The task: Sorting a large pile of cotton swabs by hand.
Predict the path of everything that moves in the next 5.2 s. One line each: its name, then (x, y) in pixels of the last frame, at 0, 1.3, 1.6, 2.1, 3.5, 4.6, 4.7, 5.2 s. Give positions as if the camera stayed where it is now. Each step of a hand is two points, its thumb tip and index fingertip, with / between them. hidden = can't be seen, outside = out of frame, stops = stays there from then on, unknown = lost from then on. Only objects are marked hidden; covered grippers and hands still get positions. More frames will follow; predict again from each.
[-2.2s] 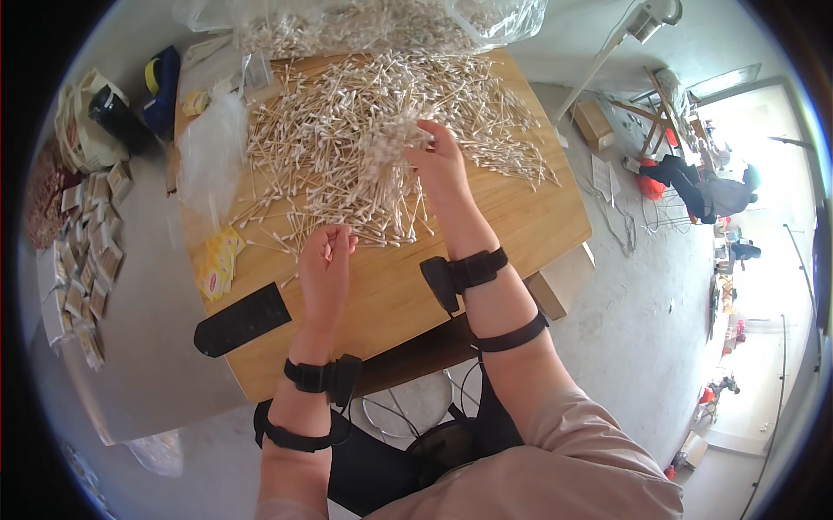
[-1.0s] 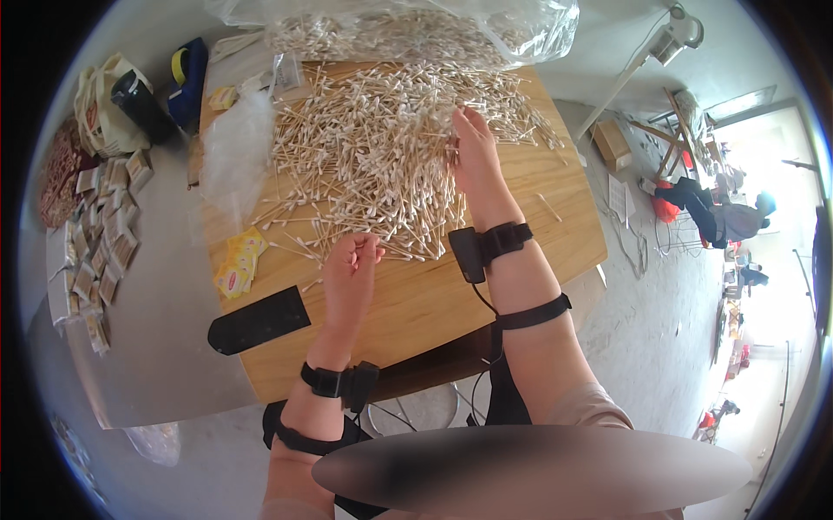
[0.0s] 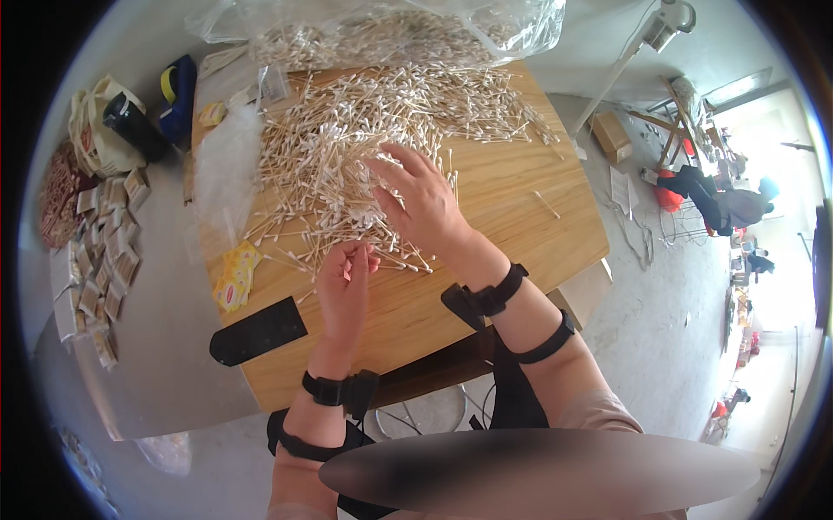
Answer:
pile of cotton swabs: (371, 153) (356, 164) (350, 166) (345, 171) (318, 180) (322, 178) (326, 177) (331, 178)
small bunch of cotton swabs: hidden hidden hidden hidden hidden (304, 240) (310, 248) (320, 256)
left hand: (362, 252)/(367, 248) (364, 250)/(350, 230) (372, 256)/(365, 253) (353, 248)/(350, 240) (322, 246)/(317, 235) (301, 235)/(313, 226) (294, 236)/(309, 226) (306, 235)/(327, 224)
right hand: (374, 204)/(363, 164) (414, 166)/(407, 154) (397, 157)/(391, 152) (416, 159)/(409, 152) (371, 168)/(373, 163) (381, 174)/(369, 160) (377, 171)/(363, 155) (388, 162)/(387, 141)

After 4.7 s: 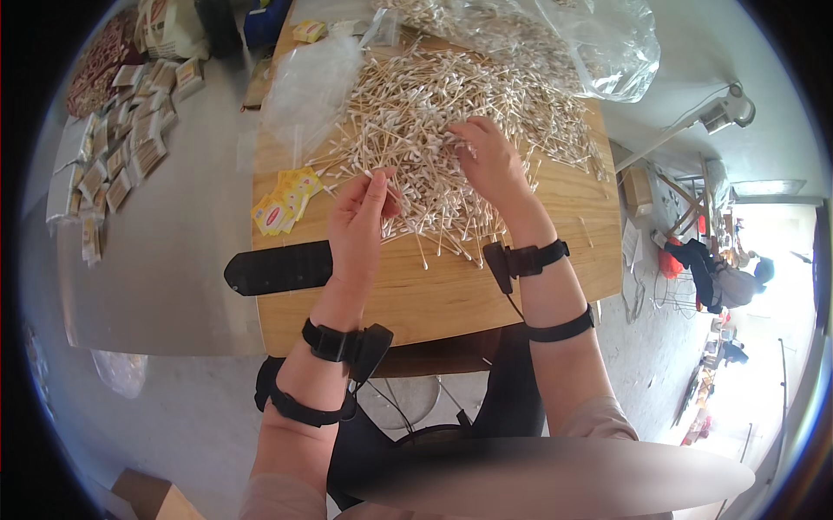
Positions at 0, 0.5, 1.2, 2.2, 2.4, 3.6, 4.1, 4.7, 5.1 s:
pile of cotton swabs: (433, 133) (438, 136) (433, 138) (440, 134) (438, 134) (445, 132) (444, 135) (438, 138) (450, 134)
small bunch of cotton swabs: (389, 195) (397, 206) (388, 206) (359, 215) (358, 214) (350, 226) (343, 225) (356, 236) (361, 233)
left hand: (379, 176)/(393, 173) (394, 179)/(414, 178) (387, 180)/(405, 173) (341, 173)/(359, 178) (340, 173)/(361, 177) (325, 171)/(343, 179) (319, 171)/(336, 178) (334, 176)/(352, 186) (343, 178)/(360, 186)
right hand: (464, 147)/(457, 128) (483, 144)/(485, 125) (515, 139)/(511, 127) (471, 183)/(463, 150) (484, 161)/(473, 138) (454, 188)/(441, 167) (542, 158)/(546, 138) (589, 137)/(592, 137) (521, 148)/(540, 112)

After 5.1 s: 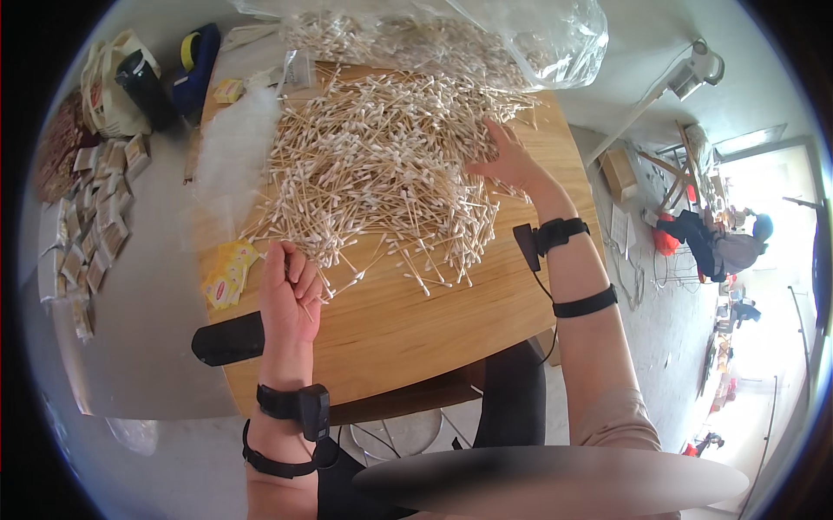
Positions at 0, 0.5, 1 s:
right hand: (468, 164)/(485, 119) (487, 137)/(496, 115) (450, 146)/(458, 118)

